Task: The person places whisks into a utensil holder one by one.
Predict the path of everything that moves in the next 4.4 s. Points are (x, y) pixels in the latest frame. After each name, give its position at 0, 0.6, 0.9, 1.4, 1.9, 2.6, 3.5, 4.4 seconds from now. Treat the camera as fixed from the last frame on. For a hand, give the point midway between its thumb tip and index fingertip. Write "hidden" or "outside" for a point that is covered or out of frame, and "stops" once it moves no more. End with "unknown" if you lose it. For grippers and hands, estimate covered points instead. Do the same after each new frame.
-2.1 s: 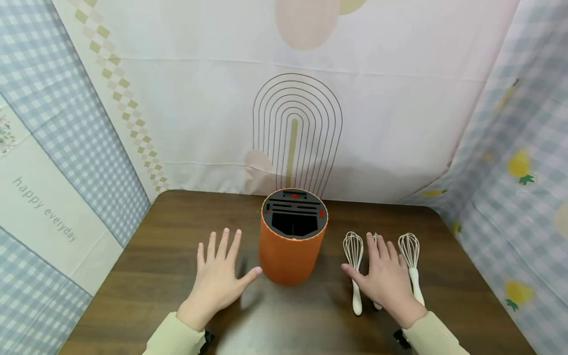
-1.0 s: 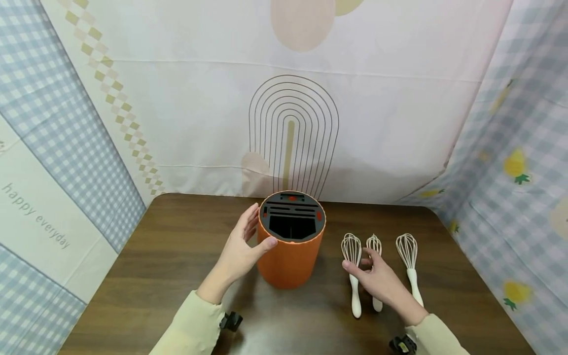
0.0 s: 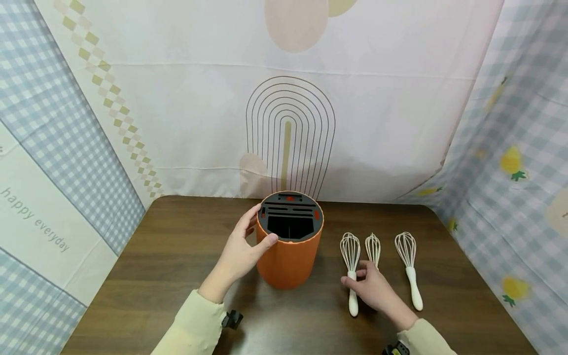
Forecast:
white whisk: (351, 273) (350, 274) (353, 261) (359, 232) (359, 209) (340, 196) (315, 203) (299, 211)
right hand: (353, 269) (352, 275) (355, 265) (357, 238) (355, 216) (336, 203) (313, 207) (299, 216)

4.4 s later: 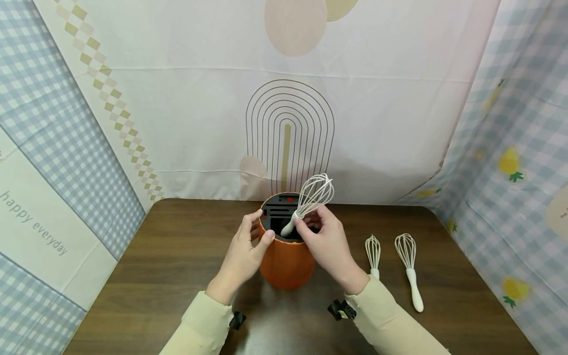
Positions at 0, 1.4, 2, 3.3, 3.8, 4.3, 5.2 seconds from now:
white whisk: (299, 212) (281, 232) stops
right hand: (299, 217) (307, 215) (343, 225) (395, 262) (410, 266) (411, 270) (412, 275)

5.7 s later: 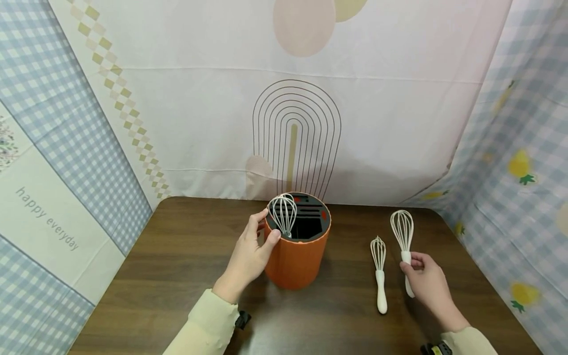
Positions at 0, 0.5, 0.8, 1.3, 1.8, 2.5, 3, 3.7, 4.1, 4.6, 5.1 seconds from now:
white whisk: (406, 253) (386, 236) (376, 225) (364, 210) (351, 196) (334, 192) (318, 200) (308, 207) (305, 215) (303, 228) (306, 234)
right hand: (407, 257) (385, 241) (376, 231) (363, 217) (349, 204) (332, 198) (318, 201) (313, 200) (311, 202) (308, 211) (307, 216)

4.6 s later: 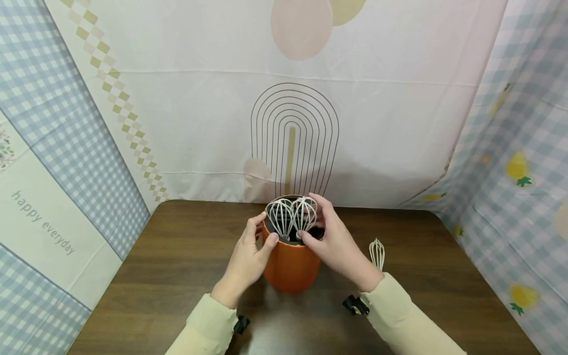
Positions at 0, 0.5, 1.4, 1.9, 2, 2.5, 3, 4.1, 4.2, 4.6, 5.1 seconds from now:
narrow white whisk: (379, 273) (379, 273) (379, 273) (379, 273) (379, 273) (379, 273) (377, 276) (383, 273) (383, 270) (379, 253) (379, 241)
right hand: (306, 214) (305, 219) (353, 239) (372, 258) (374, 260) (382, 270) (383, 281) (384, 282) (383, 279) (376, 262) (375, 249)

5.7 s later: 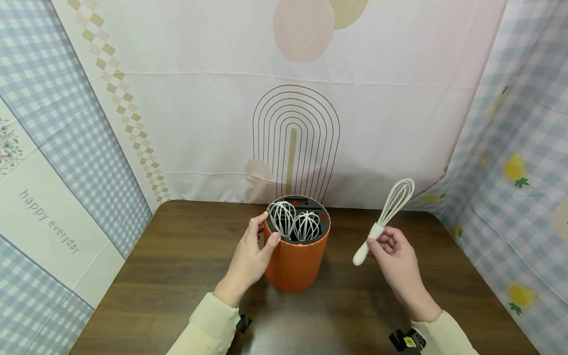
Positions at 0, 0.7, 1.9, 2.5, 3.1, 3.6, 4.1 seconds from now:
narrow white whisk: (379, 226) (374, 214) (342, 205) (328, 208) (323, 215) (315, 220) (313, 225)
right hand: (372, 234) (367, 220) (340, 205) (324, 209) (325, 207) (329, 201) (322, 213)

